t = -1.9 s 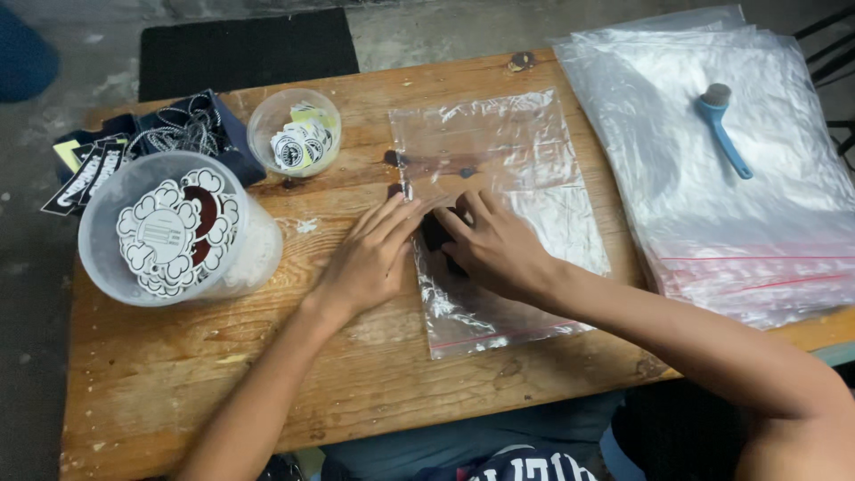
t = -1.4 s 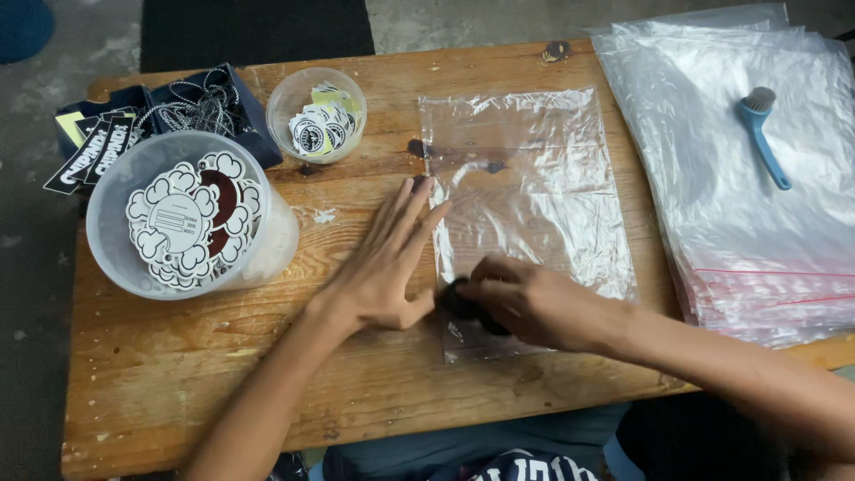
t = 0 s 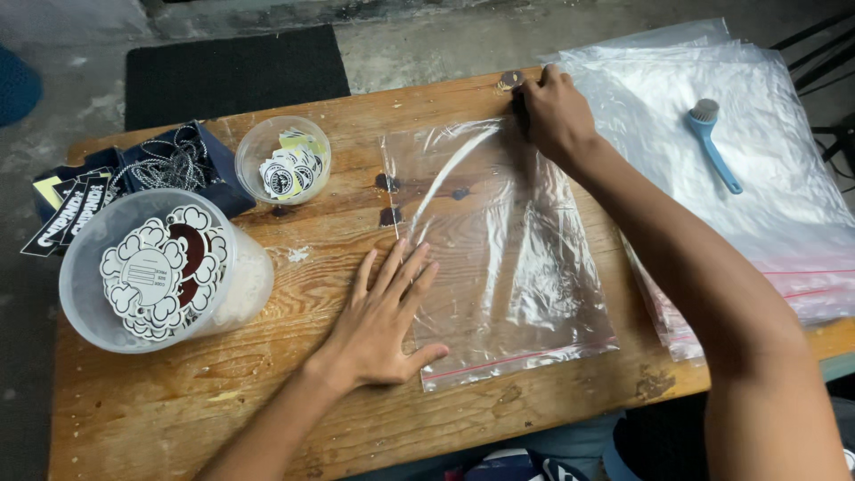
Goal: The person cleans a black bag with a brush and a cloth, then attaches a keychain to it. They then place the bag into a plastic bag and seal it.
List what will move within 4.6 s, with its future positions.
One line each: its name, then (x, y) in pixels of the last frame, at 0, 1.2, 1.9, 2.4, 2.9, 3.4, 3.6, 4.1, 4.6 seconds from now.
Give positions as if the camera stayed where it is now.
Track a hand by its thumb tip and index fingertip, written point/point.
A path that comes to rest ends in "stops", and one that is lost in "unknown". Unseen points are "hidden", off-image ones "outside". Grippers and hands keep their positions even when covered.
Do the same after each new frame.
clear plastic zip bag: (492, 247) (492, 247) (492, 247) (583, 263) (484, 273) (471, 254) stops
crumpled black cloth: (525, 110) (520, 232) (584, 287) (636, 251) (604, 236) (443, 251) (413, 320) (425, 320) (377, 128)
left hand: (450, 356)/(437, 265) (443, 355)/(435, 269) (439, 347)/(458, 311) (433, 296)/(437, 304) (346, 154)/(380, 169) (400, 257)/(421, 222) (401, 257)/(421, 220) (423, 354)/(403, 237) (435, 360)/(379, 250)
right hand: (535, 127)/(529, 91) (519, 256)/(520, 233) (602, 308)/(592, 300) (646, 219)/(602, 244) (570, 219)/(575, 225) (452, 274)/(434, 246) (425, 345)/(406, 320) (441, 326)/(423, 314) (383, 120)/(376, 114)

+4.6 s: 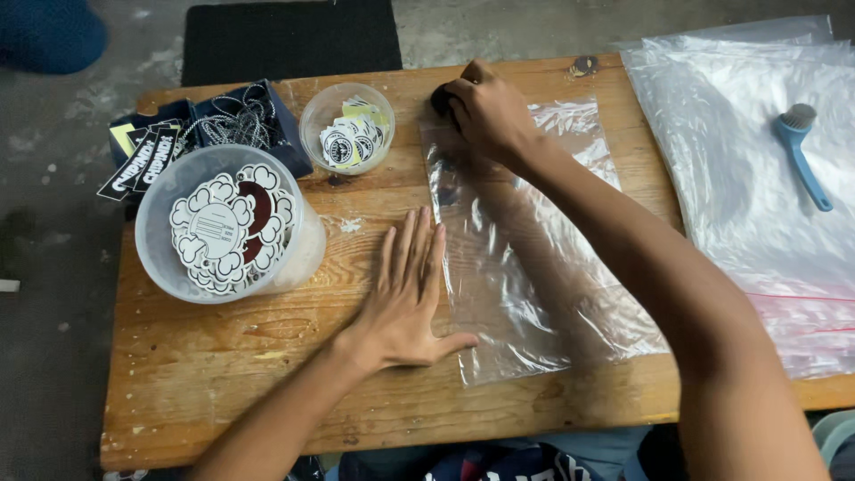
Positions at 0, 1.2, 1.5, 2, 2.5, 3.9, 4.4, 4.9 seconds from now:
clear plastic zip bag: (537, 238) (537, 238) (537, 238) (537, 238) (537, 238) (537, 238) (603, 297) (548, 184)
crumpled black cloth: (445, 102) (538, 216) (553, 208) (583, 258) (617, 318) (620, 124) (743, 155) (743, 155)
left hand: (482, 345)/(441, 227) (481, 343)/(476, 244) (480, 341)/(481, 251) (482, 369)/(498, 271) (481, 366)/(496, 274) (478, 339)/(501, 301) (470, 258)/(463, 255) (396, 113)/(423, 122)
right hand: (452, 93)/(445, 87) (555, 230)/(553, 220) (571, 219)/(568, 208) (600, 282)/(595, 263) (639, 340)/(630, 317) (641, 125)/(625, 118) (826, 227)/(660, 216) (678, 278)/(672, 302)

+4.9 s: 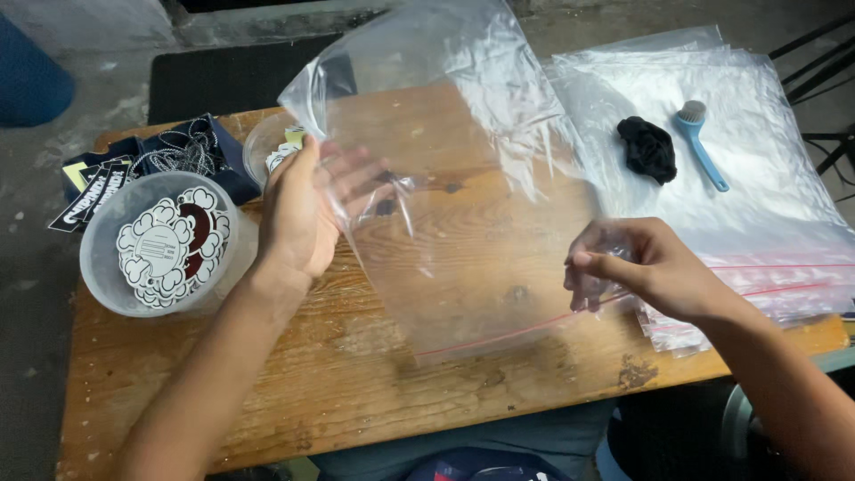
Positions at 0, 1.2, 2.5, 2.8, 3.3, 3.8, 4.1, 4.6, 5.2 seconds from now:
clear plastic zip bag: (454, 187) (458, 222) (455, 225) (458, 227) (457, 218) (459, 203) stops
left hand: (312, 137)/(341, 143) (448, 332)/(440, 336) (454, 342)/(447, 341) (455, 335)/(447, 337) (392, 325)/(388, 294) (537, 377)/(522, 335) (756, 469)/(739, 428) (782, 441)/(794, 414) (751, 361)/(774, 298)
right hand: (571, 258)/(573, 281) (496, 330)/(501, 319) (478, 335)/(487, 323) (482, 340)/(484, 328) (559, 285)/(562, 280) (634, 375)/(654, 351) outside outside outside

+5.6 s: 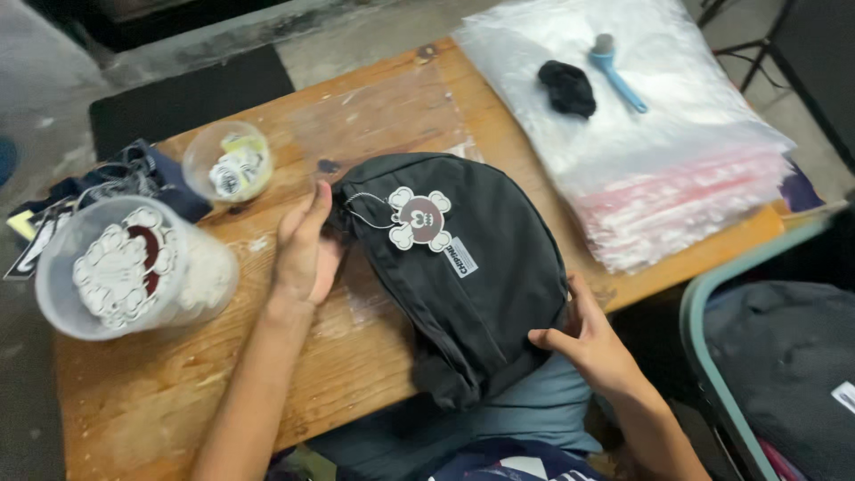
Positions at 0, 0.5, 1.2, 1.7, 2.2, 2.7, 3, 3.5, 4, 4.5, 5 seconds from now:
clear plastic zip bag: (381, 134) (381, 134) (381, 134) (381, 134) (388, 186) (374, 162) (374, 162) (377, 163) (372, 159) stops
black pouch with skull tag: (457, 267) (447, 272) (405, 270) (414, 260) (476, 195) (490, 258) (498, 262) (493, 273) (490, 287) (484, 257) (445, 260)
left hand: (328, 186)/(354, 179) (397, 234)/(339, 189) (379, 215)/(369, 204) (382, 212)/(402, 194) (418, 292)/(407, 278) (417, 244)/(421, 216) (414, 233)/(419, 238) (401, 252)/(413, 255) (406, 225)/(402, 235) (429, 221)/(425, 231) (410, 236)/(407, 242)
right hand: (529, 330)/(539, 288) (492, 273)/(500, 267) (470, 324)/(421, 246) (434, 299)/(427, 254) (487, 199)/(477, 157) (525, 281)/(484, 234) (549, 307)/(513, 257) (554, 313)/(514, 256) (555, 321)/(518, 285) (508, 277)/(485, 238) (481, 213)/(507, 176)

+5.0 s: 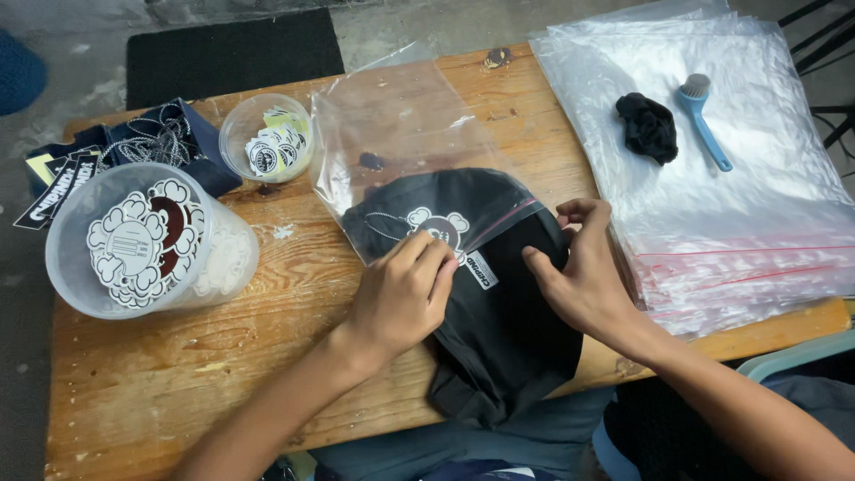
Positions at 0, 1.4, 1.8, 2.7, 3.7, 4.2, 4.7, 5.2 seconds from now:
clear plastic zip bag: (421, 167) (436, 181) (439, 179) (449, 177) (448, 191) (448, 191) (448, 191) (467, 190)
black pouch with skull tag: (481, 287) (456, 256) (449, 222) (451, 182) stops
small round logo sticker: hidden hidden hidden hidden hidden hidden (256, 154) (434, 194)
left hand: (455, 262)/(450, 267) (446, 336)/(412, 282) (437, 319)/(411, 285) (418, 303)/(401, 283) (367, 291)/(347, 277) (290, 227)/(266, 181) (302, 216)/(278, 180) (446, 331)/(435, 275)
right hand: (533, 247)/(569, 213) (547, 302)/(541, 239) (524, 288)/(544, 256) (553, 285)/(555, 261) (509, 268)/(523, 242) (275, 148)/(274, 140) (273, 154)/(269, 158) (454, 199)/(437, 196)

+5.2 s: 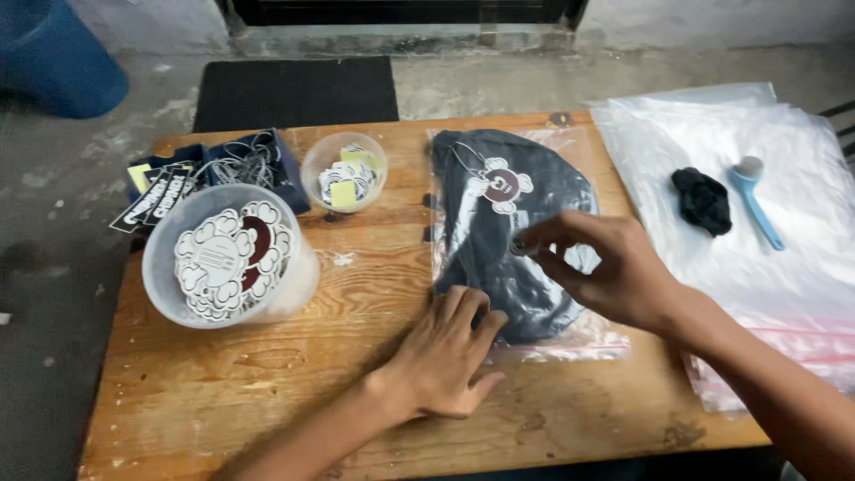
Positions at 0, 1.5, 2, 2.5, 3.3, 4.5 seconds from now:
small round logo sticker: (522, 247) (513, 228) stops
left hand: (501, 380)/(496, 321) (512, 348)/(511, 330) (506, 331)/(495, 328) (502, 331)/(491, 329) (503, 336)/(494, 336) (505, 337)/(494, 337)
right hand: (536, 253)/(523, 249) (598, 387)/(603, 390) (641, 329)/(656, 347) (642, 333)/(650, 342) (620, 342)/(633, 346) (603, 348)/(611, 347)

